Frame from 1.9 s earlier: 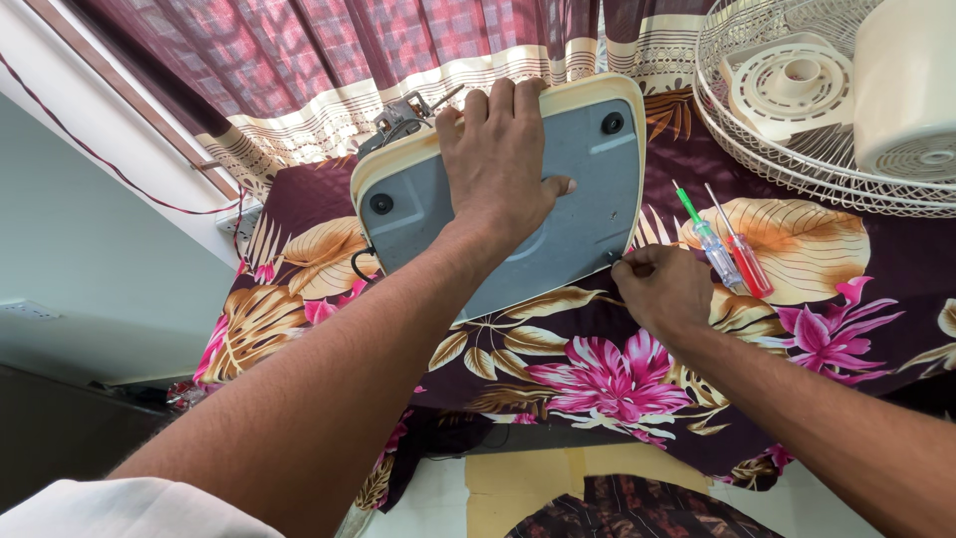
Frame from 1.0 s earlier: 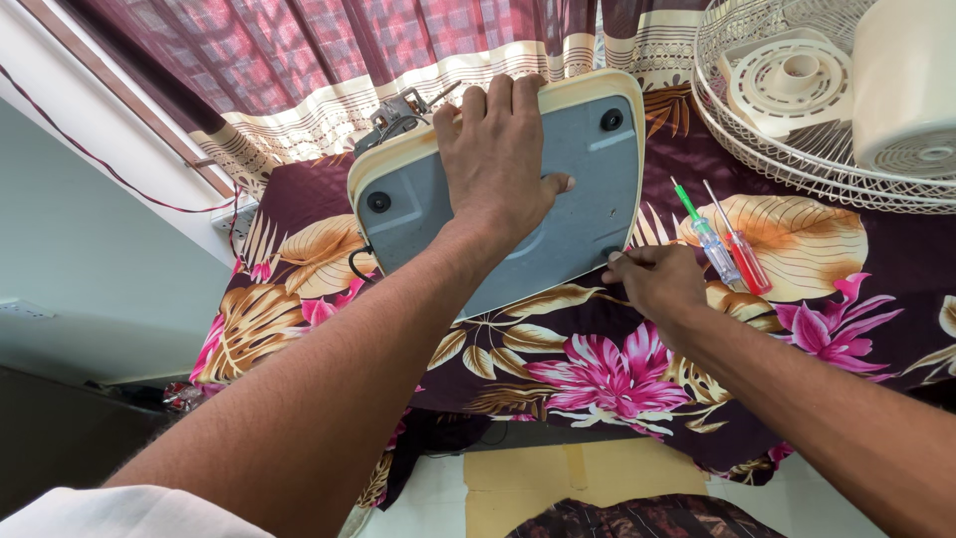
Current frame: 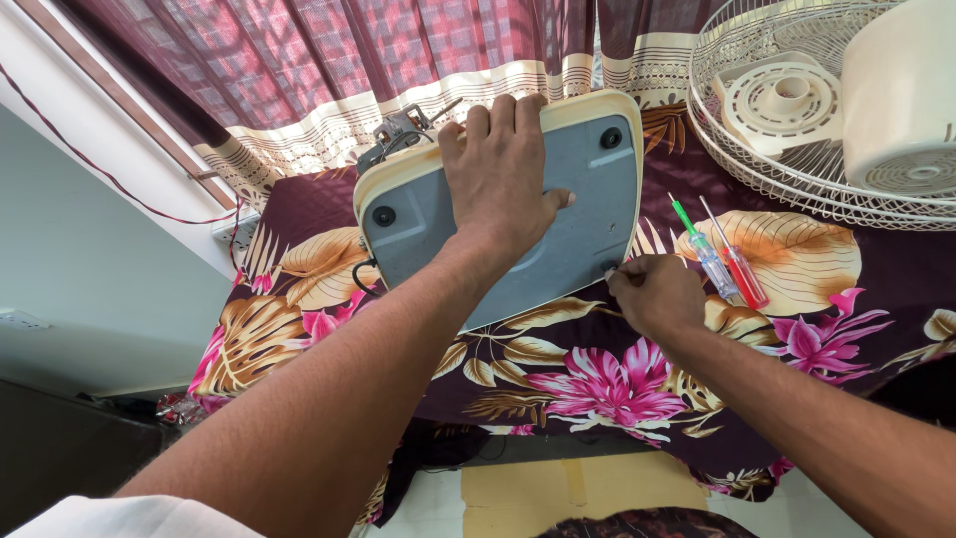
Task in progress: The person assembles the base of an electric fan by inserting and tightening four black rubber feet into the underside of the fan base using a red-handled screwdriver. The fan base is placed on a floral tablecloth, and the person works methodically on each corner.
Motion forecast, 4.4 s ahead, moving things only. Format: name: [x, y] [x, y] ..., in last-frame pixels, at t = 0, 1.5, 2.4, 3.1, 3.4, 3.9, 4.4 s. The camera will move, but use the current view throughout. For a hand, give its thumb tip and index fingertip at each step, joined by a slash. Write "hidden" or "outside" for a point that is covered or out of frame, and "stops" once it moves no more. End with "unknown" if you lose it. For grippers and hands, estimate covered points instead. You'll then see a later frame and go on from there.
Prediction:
left hand: [567, 206]/[531, 103] [564, 203]/[528, 101] [563, 202]/[527, 100] [569, 154]/[557, 104] [633, 193]/[626, 180] [650, 231]/[653, 244] [648, 225]/[679, 254]
right hand: [610, 277]/[620, 278] [617, 281]/[627, 274] [616, 273]/[604, 289] [648, 264]/[637, 279] [659, 251]/[648, 267] [696, 265]/[704, 257] [683, 272]/[686, 254]

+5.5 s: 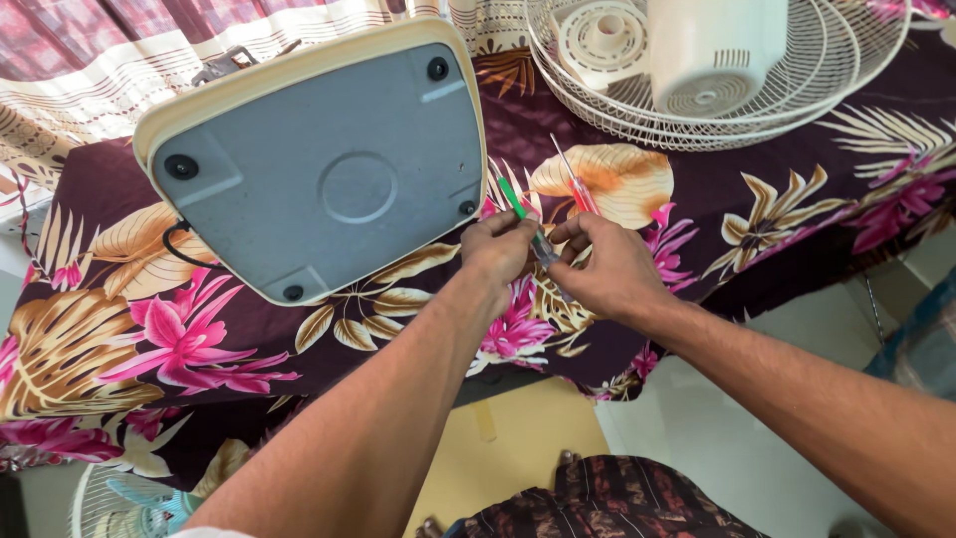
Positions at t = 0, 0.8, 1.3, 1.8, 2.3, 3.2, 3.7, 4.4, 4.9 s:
green-shafted screwdriver with clear handle: [535, 235] [518, 275] [517, 273] [523, 272] [531, 270] [527, 266] [525, 275] [518, 270] [523, 278]
left hand: [533, 218]/[527, 216] [510, 243]/[520, 254] [509, 245]/[519, 254] [512, 243]/[521, 247] [508, 232]/[526, 238] [498, 230]/[515, 235] stops
right hand: [552, 268]/[559, 243] [535, 292]/[545, 293] [532, 294]/[542, 292] [537, 291]/[550, 278] [542, 262]/[534, 275] [547, 249]/[528, 272] [526, 280]/[555, 241] [551, 258]/[523, 279] [536, 293]/[555, 251]

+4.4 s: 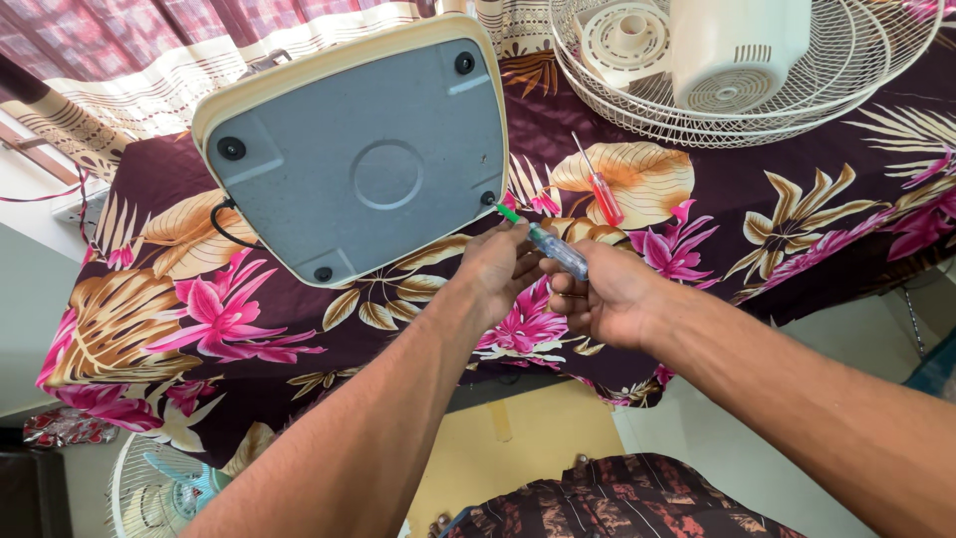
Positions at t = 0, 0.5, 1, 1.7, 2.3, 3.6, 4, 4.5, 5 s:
green-shafted screwdriver with clear handle: [541, 239] [542, 241] [539, 241] [541, 240] [543, 240] [548, 233] [541, 237] [549, 229] [564, 227]
left hand: [524, 220]/[540, 225] [524, 220]/[535, 226] [525, 220]/[537, 234] [535, 223]/[537, 232] [525, 219]/[538, 232] [533, 214]/[540, 224] [529, 217]/[544, 227] [491, 179]/[481, 178] [444, 115]/[399, 19]
right hand: [573, 246]/[545, 265] [557, 274]/[576, 235] [547, 255]/[548, 286] [559, 274]/[578, 239] [561, 247]/[533, 264] [560, 250]/[581, 233] [564, 231]/[541, 262] [565, 250]/[580, 237] [569, 241]/[583, 234]

